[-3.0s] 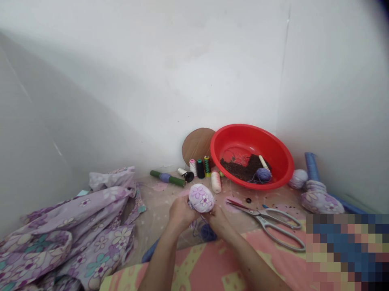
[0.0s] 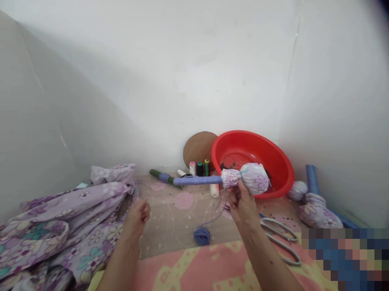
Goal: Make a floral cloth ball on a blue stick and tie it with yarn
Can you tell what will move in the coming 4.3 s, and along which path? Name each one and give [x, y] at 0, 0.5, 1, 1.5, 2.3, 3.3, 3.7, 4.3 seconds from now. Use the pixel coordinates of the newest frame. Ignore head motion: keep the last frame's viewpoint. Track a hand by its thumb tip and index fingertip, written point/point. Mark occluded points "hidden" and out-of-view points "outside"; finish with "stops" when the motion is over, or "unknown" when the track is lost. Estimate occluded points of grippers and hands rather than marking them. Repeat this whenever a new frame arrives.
floral cloth ball on a blue stick: [238, 177] [226, 181] [220, 188] [215, 192] [214, 192] [215, 194] [211, 196] [210, 198]
right hand: [240, 181]/[236, 187] [225, 183]/[223, 188] [220, 190]/[221, 199] [217, 194]/[221, 205] [217, 193]/[219, 202] [216, 195]/[219, 204] [213, 196]/[216, 207] [211, 197]/[213, 205]

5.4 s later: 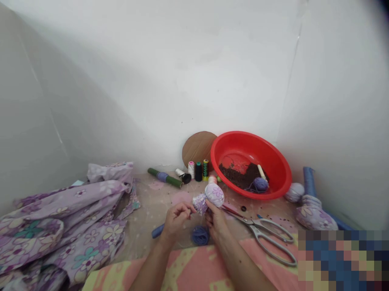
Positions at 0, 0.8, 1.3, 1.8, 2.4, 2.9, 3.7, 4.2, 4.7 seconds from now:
left hand: [190, 212]/[189, 220] [192, 209]/[191, 213] [174, 202]/[171, 193] [195, 209]/[192, 205] [193, 205]/[193, 206] [190, 201]/[190, 201] [193, 205]/[193, 209] [190, 203]/[190, 207] [190, 202]/[190, 204]

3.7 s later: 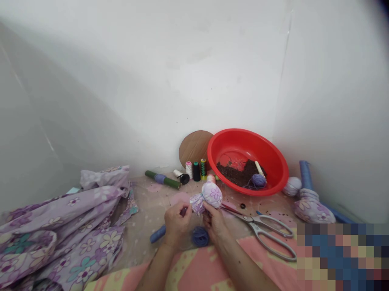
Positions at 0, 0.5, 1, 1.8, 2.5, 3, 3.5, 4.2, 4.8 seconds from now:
left hand: [191, 207]/[191, 211] [188, 205]/[189, 209] [187, 203]/[189, 206] [188, 203]/[189, 207] [188, 202]/[188, 203] [190, 204]/[193, 201] [192, 206]/[193, 204] stops

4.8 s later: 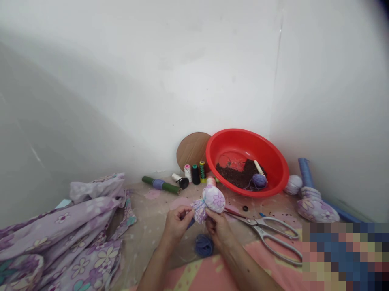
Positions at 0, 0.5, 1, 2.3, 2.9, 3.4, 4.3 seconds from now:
left hand: [194, 212]/[194, 213] [196, 215]/[194, 213] [192, 216]/[195, 215] [196, 207]/[189, 220] stops

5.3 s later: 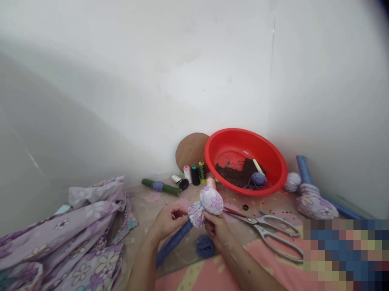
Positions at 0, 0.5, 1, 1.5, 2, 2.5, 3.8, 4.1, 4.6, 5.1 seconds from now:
left hand: [186, 215]/[187, 217] [191, 213]/[193, 207] [191, 215]/[193, 208] [191, 217]/[196, 208] [192, 215]/[194, 208] [191, 217]/[194, 211] [194, 211]/[194, 205] [194, 211]/[196, 205] [194, 213]/[198, 209] [192, 218]/[200, 205]

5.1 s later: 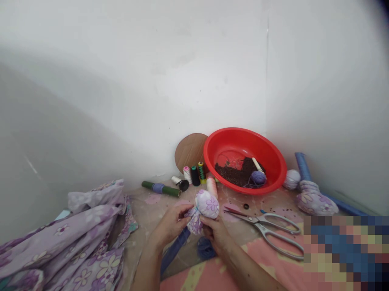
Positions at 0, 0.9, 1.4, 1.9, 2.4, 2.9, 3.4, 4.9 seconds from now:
floral cloth ball on a blue stick: [201, 211] [202, 210] [204, 211] [205, 209] [206, 207] [205, 207] [206, 204] [194, 204]
right hand: [201, 217]/[205, 221] [200, 216]/[203, 213] [201, 215]/[203, 214] [201, 216]/[201, 212] [199, 219]/[198, 211] [199, 218]/[198, 214] [200, 216]/[198, 208] [196, 219]/[192, 218]

